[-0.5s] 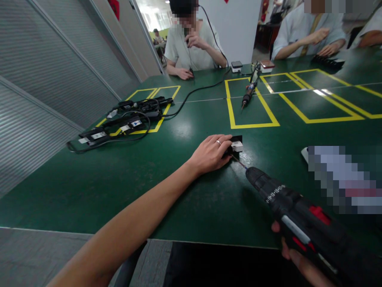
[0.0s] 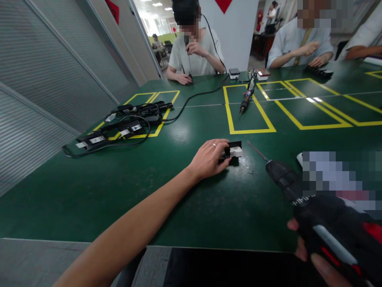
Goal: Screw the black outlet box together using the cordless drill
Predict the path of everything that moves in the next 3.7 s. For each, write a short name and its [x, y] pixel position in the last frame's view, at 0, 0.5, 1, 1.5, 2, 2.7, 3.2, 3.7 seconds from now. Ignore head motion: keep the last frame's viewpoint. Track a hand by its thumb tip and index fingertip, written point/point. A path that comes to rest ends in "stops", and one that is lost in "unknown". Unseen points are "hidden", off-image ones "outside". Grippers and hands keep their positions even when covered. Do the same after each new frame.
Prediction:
black cordless drill: [289, 209] [274, 190] [262, 174] [269, 169] stops
black outlet box: [232, 151] [230, 152] [230, 152] [228, 152] [221, 152] [225, 151] [220, 145] [217, 144]
white socket insert: [235, 151] [233, 153] [234, 153] [228, 154] [220, 154] [224, 154] [221, 145] [237, 127]
small black plastic clamp: [234, 162] [234, 162] [234, 162] [203, 155] [149, 167] [148, 170] stops
left hand: [229, 159]/[229, 149] [226, 160]/[228, 149] [227, 162]/[228, 149] [200, 162]/[207, 153] [145, 171]/[155, 165] [177, 174]/[180, 153] [219, 150]/[222, 144] [217, 153]/[210, 146]

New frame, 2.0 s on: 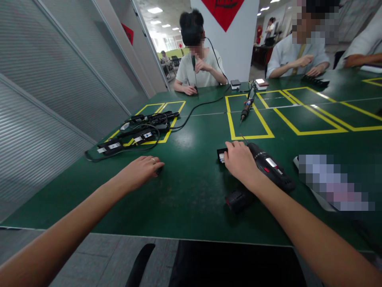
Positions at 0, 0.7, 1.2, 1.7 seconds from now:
black outlet box: [223, 155] [227, 155] [222, 149] [220, 148]
white socket insert: [222, 157] [226, 157] [223, 149] [236, 133]
left hand: [157, 172]/[165, 167] [184, 174]/[187, 157] [221, 153]/[224, 148] [220, 157]/[214, 150]
right hand: [226, 151]/[227, 146] [230, 150]/[231, 145] [229, 152]/[228, 147] [241, 136]/[241, 131]

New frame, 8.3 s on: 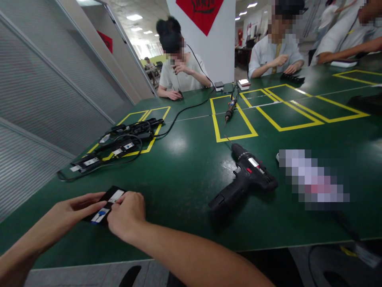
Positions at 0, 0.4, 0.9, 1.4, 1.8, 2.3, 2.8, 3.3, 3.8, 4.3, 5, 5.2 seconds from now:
black cordless drill: [247, 173] [247, 173] [247, 173] [247, 173] [247, 173] [247, 173] [248, 176] [279, 175] [284, 204] [285, 212] [280, 213] [279, 214]
black outlet box: [107, 205] [129, 184] [195, 156] [211, 152] [211, 152] [213, 152] stops
white socket insert: [107, 206] [131, 186] [197, 158] [217, 156] stops
small black plastic clamp: hidden hidden [190, 212] hidden hidden hidden [213, 156] stops
right hand: [112, 209]/[117, 205] [131, 232]/[133, 218] [190, 213]/[187, 212] [215, 159]/[218, 152] [215, 157]/[219, 152] [227, 154]/[225, 147] [250, 197]/[254, 210] [262, 183]/[258, 171] [280, 204]/[266, 195] [279, 213]/[265, 206] [274, 217]/[262, 207] [273, 217]/[261, 209]

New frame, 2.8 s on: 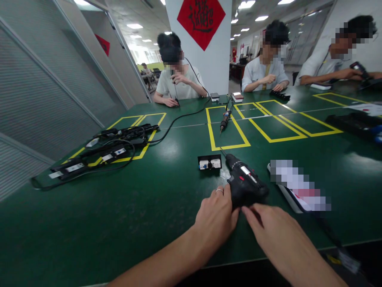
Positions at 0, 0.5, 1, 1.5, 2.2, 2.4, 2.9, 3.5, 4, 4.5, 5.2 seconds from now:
black cordless drill: [242, 185] [271, 185] [276, 213] [277, 221] [272, 223] stops
left hand: [236, 209]/[232, 188] [258, 225]/[248, 186] [207, 171]/[209, 161] [208, 174]/[209, 160] [202, 171]/[209, 162] stops
right hand: [245, 207]/[248, 219] [256, 193]/[252, 181] [272, 214]/[259, 204] [271, 222]/[258, 216] [267, 226]/[256, 217] [266, 227]/[255, 219] stops

